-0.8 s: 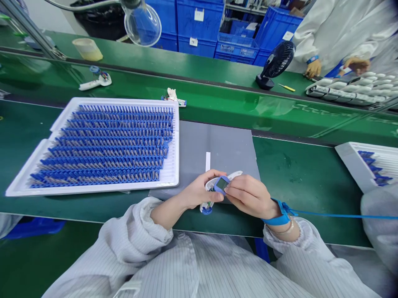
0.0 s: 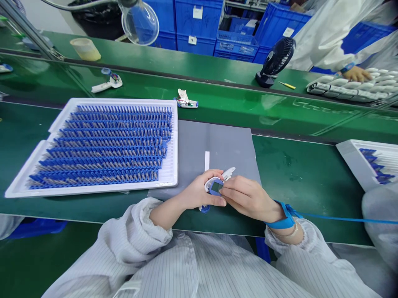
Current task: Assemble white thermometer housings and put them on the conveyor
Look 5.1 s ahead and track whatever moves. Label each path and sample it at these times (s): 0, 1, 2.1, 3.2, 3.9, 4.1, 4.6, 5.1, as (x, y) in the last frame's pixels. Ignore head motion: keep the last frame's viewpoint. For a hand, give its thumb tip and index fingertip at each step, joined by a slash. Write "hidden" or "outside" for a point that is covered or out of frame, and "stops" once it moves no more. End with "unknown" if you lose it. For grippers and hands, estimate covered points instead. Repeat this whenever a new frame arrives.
white thermometer housing with blue display: (213, 187) (212, 186) (214, 182) (208, 183) (207, 183) (221, 181) (334, 151) hidden
white thermometer housing with blue display: (185, 101) (185, 101) (185, 101) (185, 101) (185, 101) (185, 101) (261, 106) (204, 145)
left hand: (228, 206)/(224, 181) (222, 197)/(222, 183) (220, 194)/(220, 179) (211, 167)/(212, 165) (214, 169)/(210, 168) (218, 171)/(214, 167) (218, 171)/(217, 173) (219, 180)/(197, 152)
right hand: (224, 194)/(219, 194) (223, 192)/(217, 193) (223, 188)/(217, 190) (231, 176)/(228, 168) (220, 184)/(218, 180) (241, 179)/(237, 178) (268, 122)/(269, 115) (222, 151)/(219, 139)

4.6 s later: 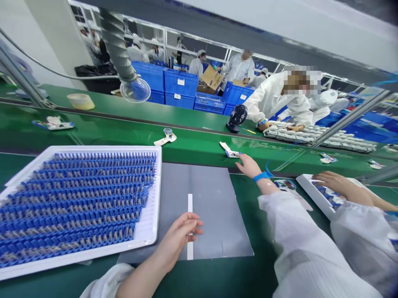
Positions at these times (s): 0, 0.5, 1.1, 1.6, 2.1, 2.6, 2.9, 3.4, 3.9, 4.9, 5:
white thermometer housing with blue display: (229, 151) (179, 191) (164, 235) (144, 272) (153, 259) (149, 263) (147, 264) (155, 255) (160, 251) (161, 247) (162, 246)
left hand: (197, 218)/(197, 220) (198, 228)/(176, 198) (196, 245)/(195, 205) (179, 264)/(203, 226) (187, 246)/(200, 218) (188, 246)/(202, 223) (187, 241)/(201, 219) (189, 252)/(200, 213) (193, 258)/(197, 222) stops
right hand: (238, 163)/(238, 157) (199, 198)/(196, 185) (188, 246)/(183, 232) (193, 254)/(187, 234) (199, 246)/(192, 241) (197, 239)/(195, 241) (196, 235)/(193, 241) (201, 237)/(195, 237) (197, 248)/(193, 244) (197, 245)/(194, 242) (198, 244)/(195, 242)

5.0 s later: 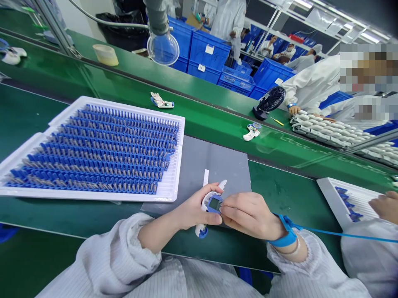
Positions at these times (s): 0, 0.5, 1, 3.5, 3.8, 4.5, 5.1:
white thermometer housing with blue display: (253, 132) (253, 132) (253, 132) (217, 114) (207, 129) (211, 199) (213, 218)
white thermometer housing with blue display: (161, 102) (161, 102) (161, 102) (205, 119) (194, 134) (198, 149) (198, 149)
left hand: (222, 223)/(221, 193) (224, 211)/(221, 190) (212, 185)/(217, 188) unknown
right hand: (224, 214)/(220, 212) (221, 210)/(215, 206) (222, 192)/(220, 190) (219, 122)/(219, 121) (221, 136)/(217, 132) (230, 185)/(225, 185) (227, 208)/(217, 199)

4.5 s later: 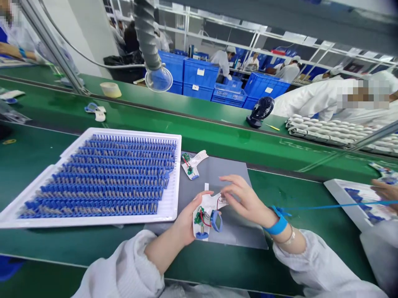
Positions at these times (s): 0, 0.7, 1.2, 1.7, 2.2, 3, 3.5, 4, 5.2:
white thermometer housing with blue display: (207, 214) (208, 234) (205, 230) (204, 230) (207, 236) (205, 228) (208, 224) (207, 226) (273, 188)
white thermometer housing with blue display: (193, 164) (193, 164) (193, 164) (193, 164) (193, 164) (193, 164) (193, 164) (193, 164) (199, 184)
left hand: (202, 193)/(209, 192) (211, 231)/(223, 214) (213, 217)/(223, 211) (212, 217)/(224, 211) (215, 230)/(225, 222) (207, 209)/(218, 211) (220, 230)/(220, 208) (224, 230)/(221, 210) (203, 193)/(202, 193)
right hand: (226, 198)/(221, 198) (223, 222)/(212, 214) (223, 225)/(216, 221) (225, 229)/(222, 228) (224, 220)/(227, 222) (222, 223)/(223, 221) (220, 223)/(215, 223) (221, 224)/(215, 225) (205, 189)/(202, 190)

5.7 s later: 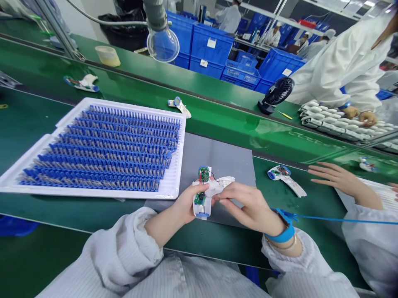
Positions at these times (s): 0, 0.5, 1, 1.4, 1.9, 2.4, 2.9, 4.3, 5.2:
white thermometer housing with blue display: (207, 192) (207, 194) (207, 195) (207, 200) (213, 191) (210, 217) stops
left hand: (210, 186)/(213, 180) (210, 186)/(215, 182) (213, 192)/(217, 184) (216, 200)/(219, 188) (218, 208)/(218, 189) (220, 230)/(231, 207) (219, 214)/(227, 198) (220, 209)/(226, 203) (221, 210)/(227, 203)
right hand: (223, 202)/(217, 203) (232, 189)/(226, 189) (231, 186)/(227, 182) (230, 186)/(227, 181) (223, 210)/(219, 196) (232, 212)/(223, 210) (229, 214)/(223, 210) (231, 199)/(231, 199) (227, 198)/(228, 197)

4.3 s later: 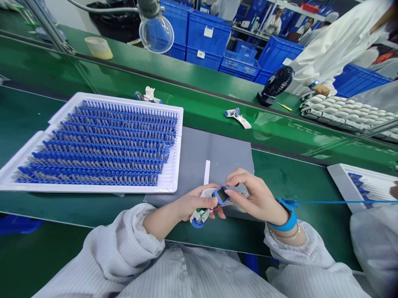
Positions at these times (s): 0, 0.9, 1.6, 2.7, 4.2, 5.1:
white thermometer housing with blue display: (207, 205) (207, 205) (206, 197) (208, 199) hidden hidden
white thermometer housing with blue display: (238, 118) (238, 118) (238, 118) (238, 118) (223, 117) (212, 193)
white thermometer housing with blue display: (149, 96) (149, 96) (149, 96) (149, 96) (214, 111) (209, 151)
left hand: (219, 200)/(226, 194) (219, 201)/(226, 194) (208, 178)/(222, 188) (225, 202)/(222, 188) (218, 188)/(217, 186) (215, 185)/(216, 172)
right hand: (230, 190)/(230, 190) (226, 190)/(226, 188) (225, 191)/(224, 189) (221, 198)/(215, 199) (226, 122)/(229, 117) (224, 180)/(219, 169)

